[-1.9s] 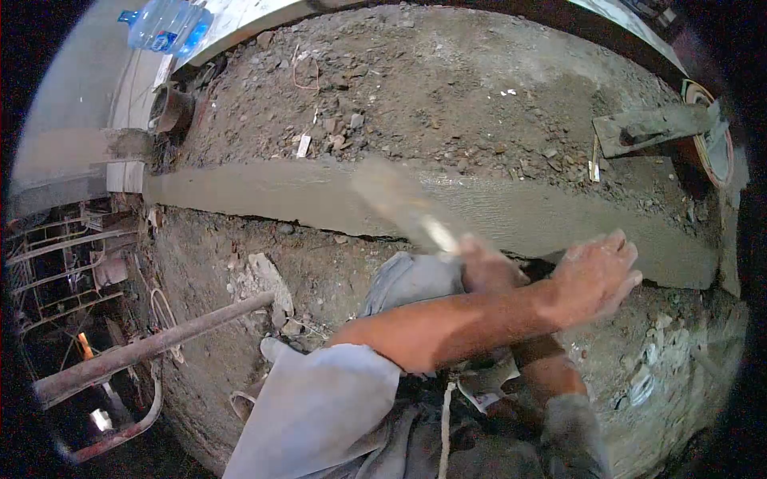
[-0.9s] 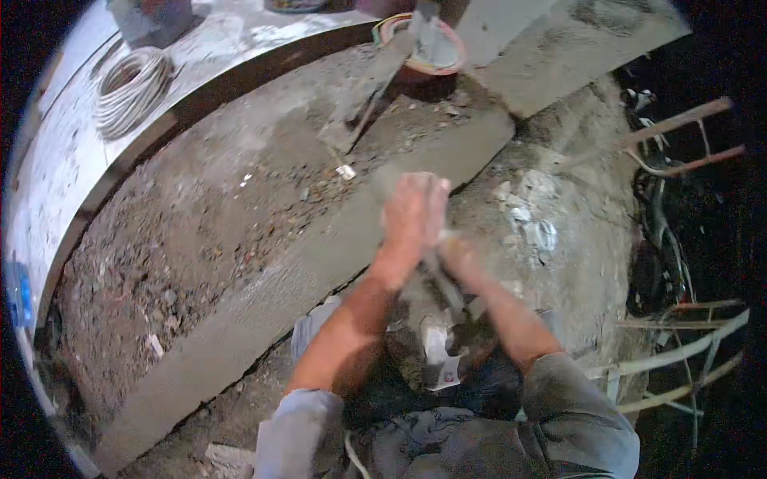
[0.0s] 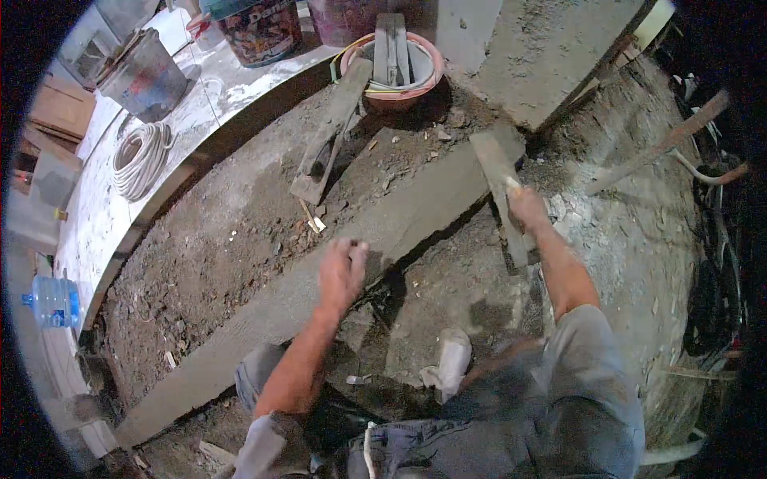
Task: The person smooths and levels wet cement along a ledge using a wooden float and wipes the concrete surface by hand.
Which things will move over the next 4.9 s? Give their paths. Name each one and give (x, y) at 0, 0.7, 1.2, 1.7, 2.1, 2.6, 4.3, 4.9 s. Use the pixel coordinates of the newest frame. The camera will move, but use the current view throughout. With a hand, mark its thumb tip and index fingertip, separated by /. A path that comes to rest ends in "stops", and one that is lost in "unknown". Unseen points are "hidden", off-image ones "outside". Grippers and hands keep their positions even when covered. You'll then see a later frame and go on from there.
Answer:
cement-coated float with pale wooden handle: (506, 194) (434, 242) (427, 254) (504, 183) (518, 174) (495, 201) (467, 206) (496, 187)
left hand: (363, 247)/(354, 244) (395, 263)/(389, 261) (394, 270)/(387, 268) (396, 272)/(391, 271) (385, 273)/(382, 271) (395, 274)/(390, 271) (348, 277)/(347, 273) (349, 288)/(348, 283)
right hand: (505, 195)/(515, 198) (458, 253)/(470, 244) (450, 263)/(459, 257) (512, 188)/(524, 189) (517, 177)/(527, 183) (504, 211)/(517, 208) (456, 209)/(459, 214) (499, 177)/(498, 192)

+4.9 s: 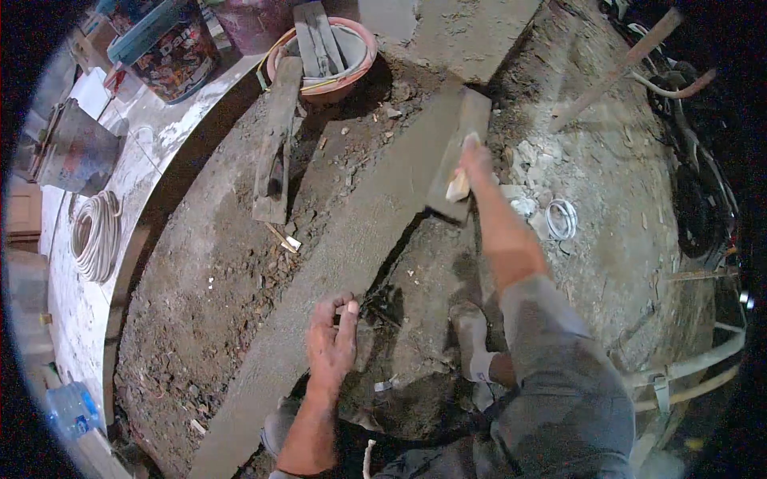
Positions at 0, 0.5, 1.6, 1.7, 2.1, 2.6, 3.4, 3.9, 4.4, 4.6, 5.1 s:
cement-coated float with pale wooden handle: (463, 151) (395, 254) (461, 146) (450, 163) (396, 317) (452, 196) (447, 206) (461, 168) (452, 176) (458, 153) (369, 279)
left hand: (351, 308)/(348, 302) (363, 299)/(360, 293) (357, 263)/(350, 260) (352, 262)/(346, 260) (347, 272)/(345, 270) (322, 289)/(322, 289) (355, 273)/(353, 271) (360, 283)/(355, 279) (356, 289)/(352, 283) (349, 291)/(346, 287) (346, 293)/(342, 286)
right hand: (463, 140)/(465, 155) (393, 283)/(410, 264) (466, 148)/(480, 147) (458, 171)/(473, 166) (398, 335)/(388, 313) (463, 207)/(477, 198) (455, 221)/(469, 215) (461, 187)/(470, 179) (452, 186)/(462, 197) (456, 149)/(465, 160) (388, 316)/(387, 312)

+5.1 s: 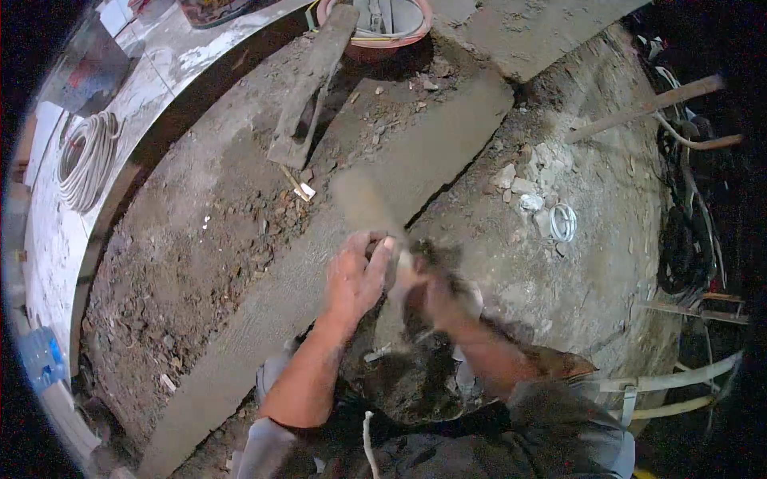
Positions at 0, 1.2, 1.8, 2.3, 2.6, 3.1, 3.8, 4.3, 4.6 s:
cement-coated float with pale wooden handle: (388, 239) (309, 208) (248, 253) (247, 284) (168, 368) (146, 432) (172, 392) (196, 327) (142, 431)
left hand: (387, 245)/(378, 238) (246, 311)/(239, 291) (134, 322)/(136, 308) (197, 431)/(208, 420) (197, 427)/(204, 420) (169, 441)/(178, 435) (163, 431)/(170, 423) (173, 417)/(182, 410) (167, 460)/(170, 457)
right hand: (402, 280)/(400, 276) (362, 227)/(364, 199) (238, 252)/(250, 231) (226, 264)/(256, 250) (152, 365)/(171, 351) (135, 430)/(145, 423) (159, 390)/(171, 374) (178, 323)/(193, 304) (143, 430)/(137, 417)

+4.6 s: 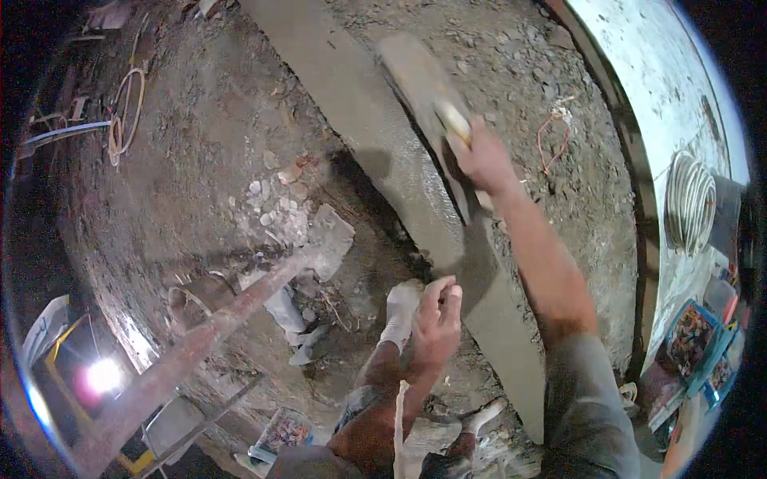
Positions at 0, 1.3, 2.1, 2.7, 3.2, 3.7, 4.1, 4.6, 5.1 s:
cement-coated float with pale wooden handle: (441, 117) (440, 142) (551, 380) (473, 225) (534, 399) (525, 282) (536, 340) (553, 347) (538, 343)
left hand: (460, 294)/(453, 281) (460, 281)/(453, 273) (522, 350)/(514, 342) (512, 342)/(505, 334) (526, 355)/(519, 348) (526, 360)/(518, 353) (531, 371)/(523, 365) (534, 371)/(525, 364) (533, 378)/(524, 371)
right hand: (454, 141)/(473, 132) (455, 125)/(465, 149) (566, 375)/(561, 382) (485, 243)/(495, 230) (534, 414)/(544, 406) (541, 284)/(533, 283) (548, 344)/(542, 344) (564, 357)/(561, 354) (550, 344)/(546, 345)

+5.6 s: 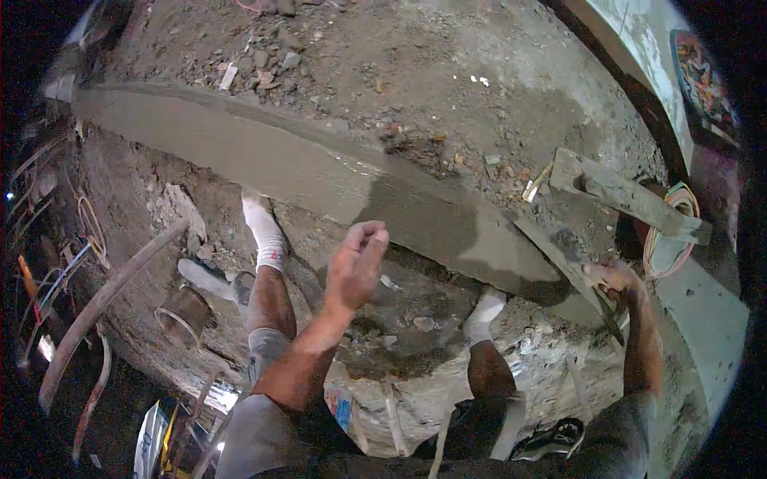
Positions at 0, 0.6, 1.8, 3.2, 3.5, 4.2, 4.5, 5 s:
cement-coated float with pale wooden handle: (573, 275) (295, 120) (329, 164) (468, 243) (220, 154) (385, 219) (464, 271) (209, 104)
left hand: (380, 234)/(379, 230) (309, 215)/(314, 213) (269, 216)/(278, 213) (283, 232)/(292, 226) (214, 216)/(230, 208) (208, 210)/(221, 199) (226, 206)/(239, 198) (175, 190)/(190, 182)
right hand: (586, 266)/(593, 274) (291, 106)/(315, 117) (330, 207)/(360, 205) (455, 283)/(462, 279) (229, 190)/(255, 180) (384, 268)/(397, 257) (461, 312)/(481, 299) (204, 87)/(236, 95)

